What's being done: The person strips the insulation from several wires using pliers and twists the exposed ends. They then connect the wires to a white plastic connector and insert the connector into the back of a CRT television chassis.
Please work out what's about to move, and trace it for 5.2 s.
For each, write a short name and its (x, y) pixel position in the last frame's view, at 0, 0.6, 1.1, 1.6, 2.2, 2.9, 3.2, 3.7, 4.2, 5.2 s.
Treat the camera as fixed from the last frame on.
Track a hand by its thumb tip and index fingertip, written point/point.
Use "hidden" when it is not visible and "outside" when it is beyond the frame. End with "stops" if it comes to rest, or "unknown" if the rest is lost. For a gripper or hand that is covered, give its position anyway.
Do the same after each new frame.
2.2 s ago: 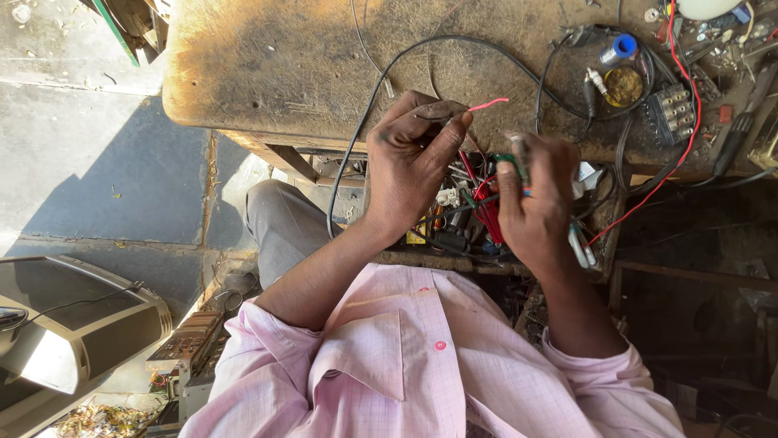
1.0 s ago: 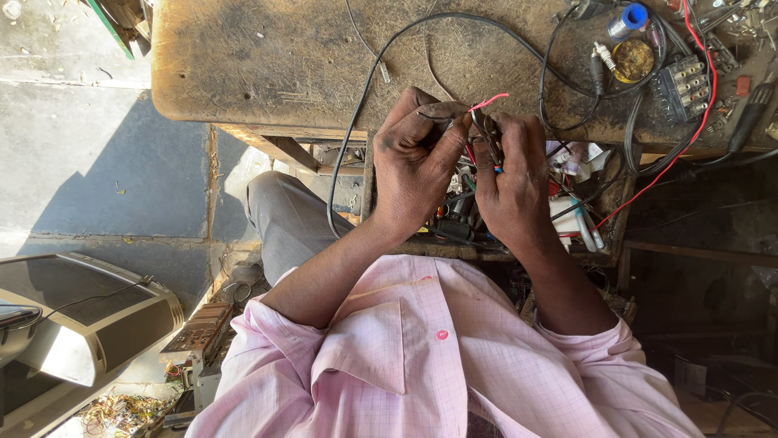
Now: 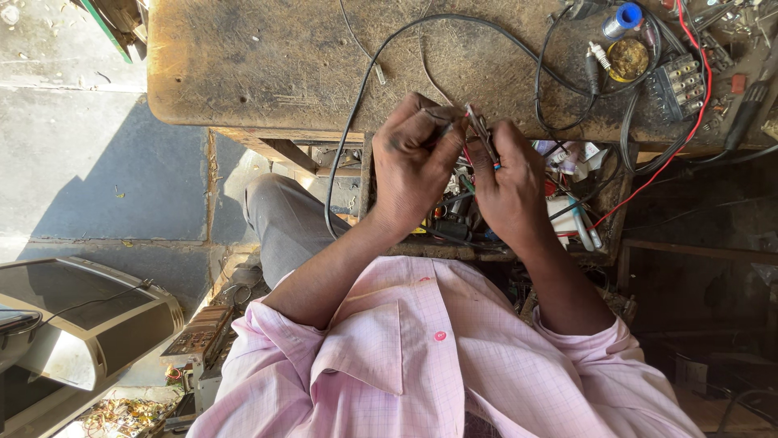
blue-handled wire stripper pliers: (485, 137) (538, 105) (532, 138) (540, 141) (503, 156) (485, 154) (484, 155) (498, 135) (525, 161) (478, 151)
short black wire snippet: hidden (413, 81) (443, 102) (473, 122) (469, 109) (475, 113) (474, 113) (411, 71) stops
left hand: (457, 121)/(460, 114) (438, 104)/(437, 112) (452, 128)/(458, 128) (455, 153)/(461, 149) (446, 136)/(452, 131) (451, 140)/(458, 132) (449, 138)/(455, 131) (454, 126)/(461, 126) (426, 118)/(427, 120) (435, 142)/(445, 128)
right hand: (472, 137)/(487, 147) (532, 100)/(522, 96) (507, 141)/(520, 117) (491, 152)/(509, 135) (484, 152)/(503, 130) (475, 154)/(490, 128) (470, 155)/(489, 139) (478, 149)/(489, 157) (517, 164)/(510, 158) (481, 157)/(482, 125)

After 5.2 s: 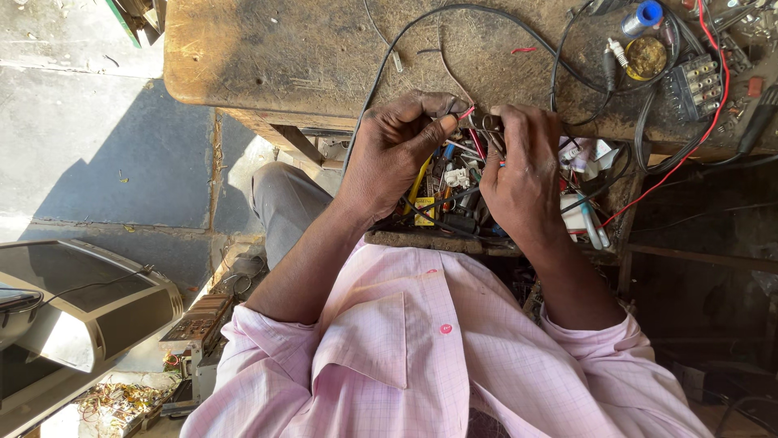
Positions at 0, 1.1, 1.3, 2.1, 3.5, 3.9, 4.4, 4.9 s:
blue-handled wire stripper pliers: (494, 136) (487, 134) (488, 133) (519, 124) (498, 144) (499, 146) (498, 143) (491, 145)
left hand: (451, 124)/(462, 110) (452, 120)/(462, 117) (453, 122)/(463, 119) (449, 117)/(416, 143) (465, 138)/(471, 130) (463, 136)/(470, 129) (468, 131)/(468, 116) (483, 153)/(447, 146)
right hand: (497, 143)/(500, 108) (497, 149)/(503, 136) (492, 146)/(502, 138) (491, 130)/(492, 123) (509, 152)/(506, 112) (509, 147)/(510, 126) (511, 146)/(511, 128) (500, 151)/(498, 134)

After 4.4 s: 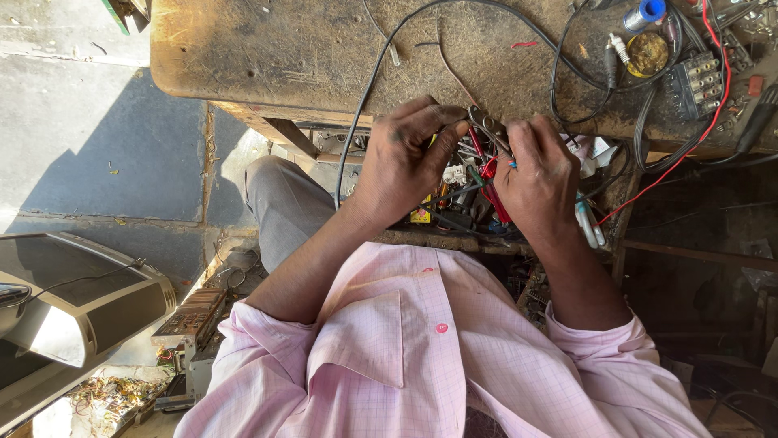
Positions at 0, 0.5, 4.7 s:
blue-handled wire stripper pliers: (496, 140) (489, 142) (520, 186)
left hand: (467, 128)/(466, 113) (481, 150)/(445, 143) unknown
right hand: (509, 143)/(510, 125) (498, 149)/(496, 130) (515, 186)/(525, 184)

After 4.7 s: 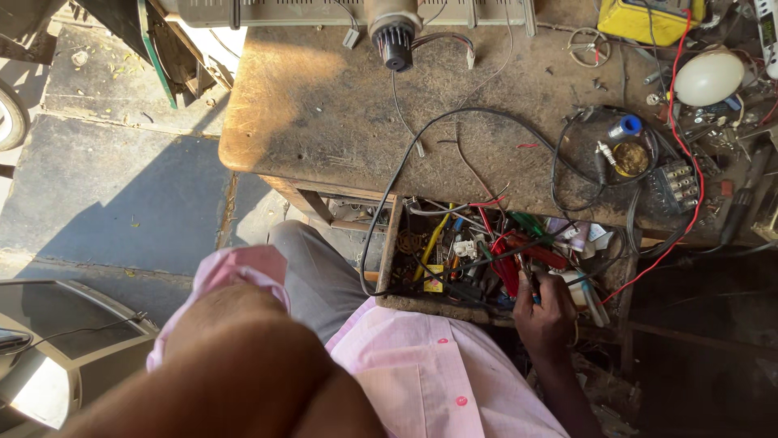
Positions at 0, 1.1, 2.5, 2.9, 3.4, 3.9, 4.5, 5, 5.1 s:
blue-handled wire stripper pliers: (529, 275) (538, 243) (531, 217) (501, 201) (512, 216) (531, 231) (503, 228) (504, 223) (496, 225)
thick black cable: (416, 139) (417, 129) (433, 152) stops
thin red and black wire with white connector: (461, 151) (461, 151) (492, 166) (478, 147) (420, 110) (332, 113) (399, 155) (404, 150) (411, 144)
left hand: (347, 377)/outside (454, 257)/(451, 218) (477, 134)/(488, 111) (470, 134)/(472, 123) (416, 102)/(389, 55) (353, 126)/(281, 72) (402, 160)/(361, 116) (436, 207)/(416, 153) (442, 223)/(426, 167)
right hand: (524, 275)/(533, 273) (527, 230)/(535, 232) (514, 208)/(519, 197) (481, 198)/(487, 186) (494, 212)/(502, 197) (506, 224)/(507, 210) (464, 246)/(469, 222) (467, 234)/(473, 216) (459, 233)/(464, 216)

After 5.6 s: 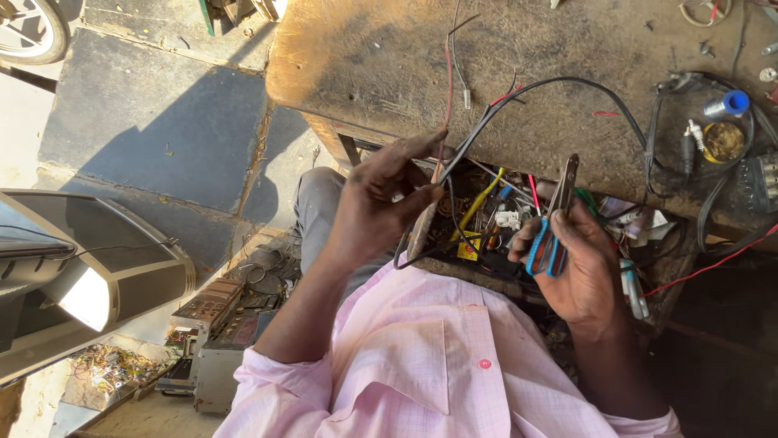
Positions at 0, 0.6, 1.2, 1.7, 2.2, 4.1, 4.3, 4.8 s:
blue-handled wire stripper pliers: (556, 217) (567, 236) (571, 251) (540, 253) (535, 267) stops
thin red and black wire with white connector: (449, 91) (292, 79) (407, 12) stops
left hand: (439, 194)/(440, 134) (210, 131)/(193, 115) (270, 114)/(243, 86) (313, 80)/(311, 75) (364, 176)/(370, 165) outside unknown
right hand: (551, 217)/(538, 196) (554, 236)/(553, 226) (551, 256)/(568, 252) (545, 272)/(554, 256) (594, 245)/(616, 225) unknown

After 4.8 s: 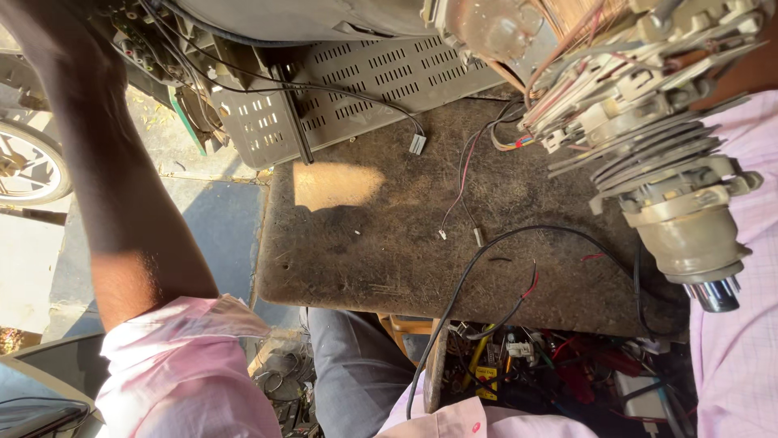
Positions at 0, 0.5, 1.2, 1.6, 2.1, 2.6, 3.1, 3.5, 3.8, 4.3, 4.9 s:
thin red and black wire with white connector: (466, 170) (466, 170) (460, 162) (381, 162) (282, 163) (249, 165) (209, 166) (222, 156) (225, 119) (298, 161) (262, 3)
CRT television chassis: (425, 43) (437, 74) (369, 252) stops
left hand: outside (166, 60)/(159, 63) (480, 175)/(478, 175) (434, 145)/(430, 147) (214, 134)/(220, 142) unknown

